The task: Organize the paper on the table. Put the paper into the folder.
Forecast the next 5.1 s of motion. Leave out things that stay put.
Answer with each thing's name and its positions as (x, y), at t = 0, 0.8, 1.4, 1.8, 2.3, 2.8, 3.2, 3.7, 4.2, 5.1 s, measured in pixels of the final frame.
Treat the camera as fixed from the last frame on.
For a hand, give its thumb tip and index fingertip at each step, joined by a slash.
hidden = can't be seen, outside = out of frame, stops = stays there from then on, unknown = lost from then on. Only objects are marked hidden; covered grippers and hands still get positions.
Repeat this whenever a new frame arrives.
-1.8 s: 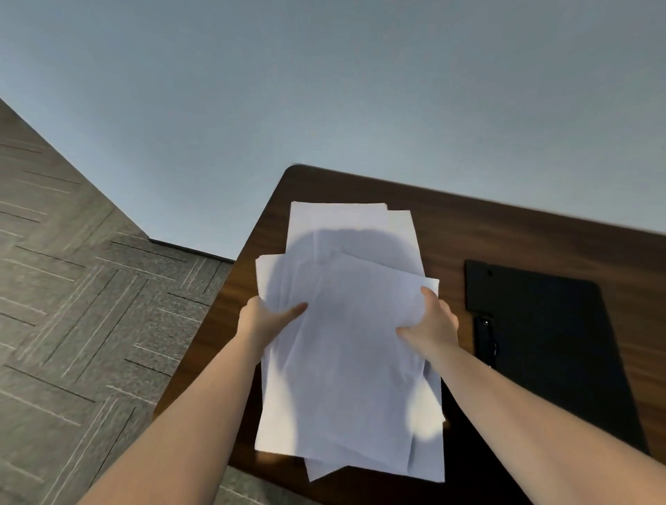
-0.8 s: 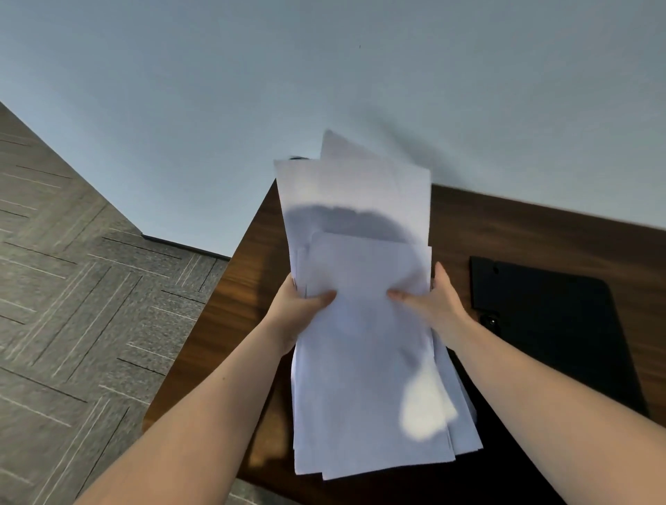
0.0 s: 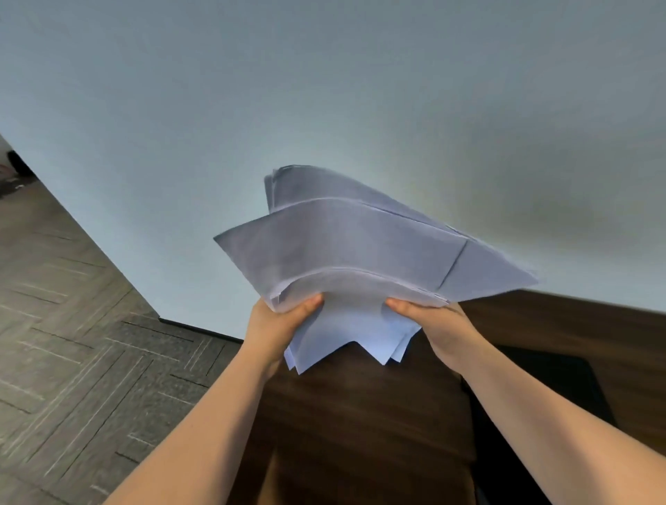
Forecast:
stack of white paper: (356, 271) (350, 292) (346, 287) (347, 298) (351, 302) (367, 316) (366, 318) (370, 334) (378, 339) outside
left hand: (322, 299)/(308, 282) (318, 268)/(319, 269) (288, 241)/(289, 253) (285, 235)/(285, 248) (325, 287)/(318, 274) (338, 297)/(326, 285) (302, 254)/(305, 277) (277, 278)/(289, 294) (270, 259)/(284, 294) (600, 421)/(588, 423)
right hand: (387, 305)/(386, 289) (377, 292)/(379, 269) (372, 280)/(382, 265) (372, 299)/(376, 279) (378, 301)/(377, 280) (398, 299)/(400, 287) (394, 316)/(404, 299) (391, 326)/(396, 304) (401, 323)/(400, 317) outside

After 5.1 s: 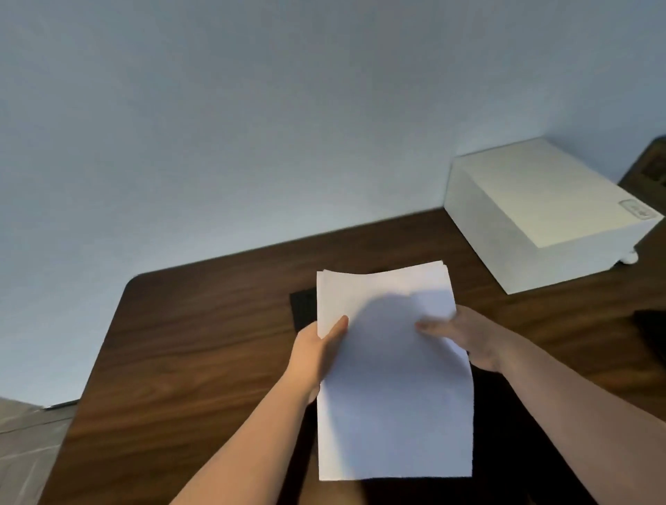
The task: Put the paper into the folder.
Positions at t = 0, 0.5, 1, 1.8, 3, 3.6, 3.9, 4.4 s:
stack of white paper: (393, 370) (486, 377) (452, 371) (468, 367) (457, 362) (411, 338) (353, 340) (346, 337)
black clip folder: (305, 312) (305, 312) (305, 312) (332, 340) (326, 341) (296, 339) (236, 347) (226, 364)
left hand: (349, 320)/(353, 324) (395, 357)/(374, 329) (382, 349)/(362, 327) (400, 342)/(354, 309) (369, 325)/(366, 338) (278, 281)/(289, 275) (206, 290)/(215, 273) (194, 339)/(184, 319)
right hand: (415, 327)/(408, 322) (499, 336)/(498, 333) (457, 319)/(462, 318) (474, 319)/(478, 313) (466, 316)/(470, 312) (414, 293)/(414, 293) (355, 300)/(357, 294) (344, 294)/(354, 289)

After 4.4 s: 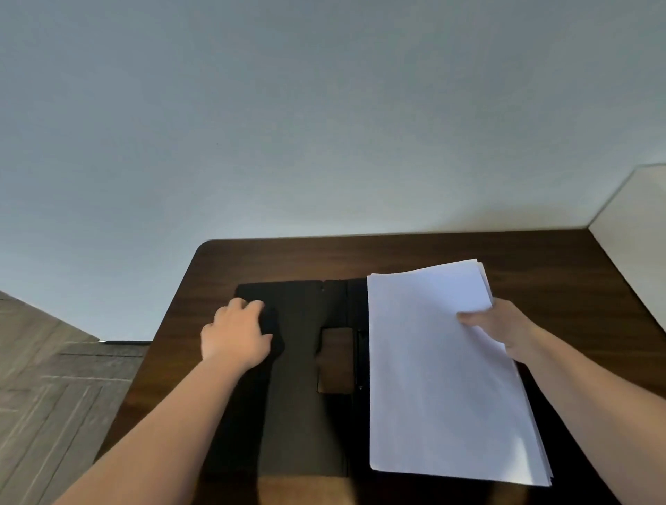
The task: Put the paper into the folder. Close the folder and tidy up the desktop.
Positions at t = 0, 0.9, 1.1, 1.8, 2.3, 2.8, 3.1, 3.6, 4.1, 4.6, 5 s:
stack of white paper: (445, 370) (452, 377) (453, 377) (432, 374) (429, 374) (426, 371) (425, 368) (426, 372) (435, 374) (438, 381) (438, 381)
black clip folder: (307, 375) (335, 373) (335, 374) (324, 371) (323, 372) (322, 368) (324, 371) (323, 372) (325, 386) (321, 378) (372, 384)
left hand: (272, 333)/(261, 305) (372, 345)/(356, 345) (366, 345)/(350, 344) (353, 345)/(371, 331) (362, 343)/(373, 333) (364, 344)/(370, 332) (369, 346)/(366, 330) (318, 336)/(283, 311) (275, 363)/(209, 378) (245, 310)/(223, 311) (396, 282)/(369, 306)
right hand: (453, 317)/(462, 312) (468, 319)/(475, 313) (467, 317)/(476, 311) (446, 314)/(451, 308) (438, 317)/(451, 311) (437, 311)/(449, 306) (429, 312)/(453, 295) (442, 318)/(469, 287) (444, 333)/(474, 318) (460, 354)/(486, 334) (478, 353)/(481, 339)

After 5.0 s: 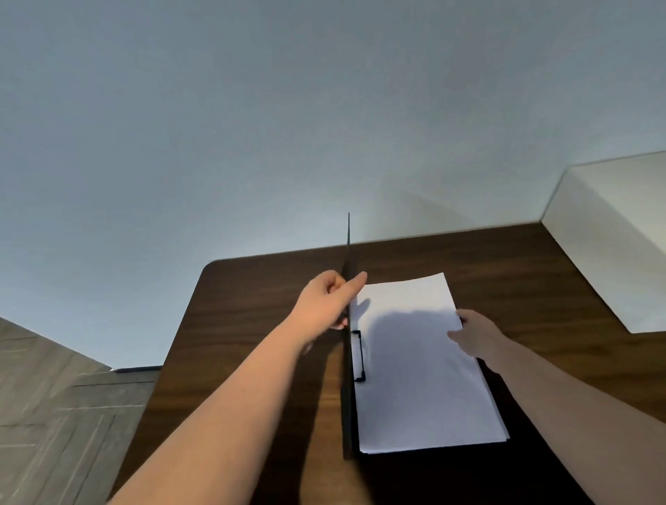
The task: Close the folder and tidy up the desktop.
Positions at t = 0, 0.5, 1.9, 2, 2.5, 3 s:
stack of white paper: (418, 362) (361, 372) (434, 318) (444, 306) (464, 282) (471, 282)
black clip folder: (350, 354) (414, 362) (478, 323) (489, 312) (505, 290) (514, 290)
left hand: (363, 274)/(344, 294) (376, 339)/(345, 326) (432, 337)/(427, 334) (441, 323)/(434, 319) (470, 296)/(454, 289) (479, 294)/(461, 285)
right hand: (448, 334)/(452, 323) (462, 321)/(467, 326) (530, 312)/(543, 297) (542, 305)/(556, 292) (549, 287)/(562, 274) (544, 287)/(554, 274)

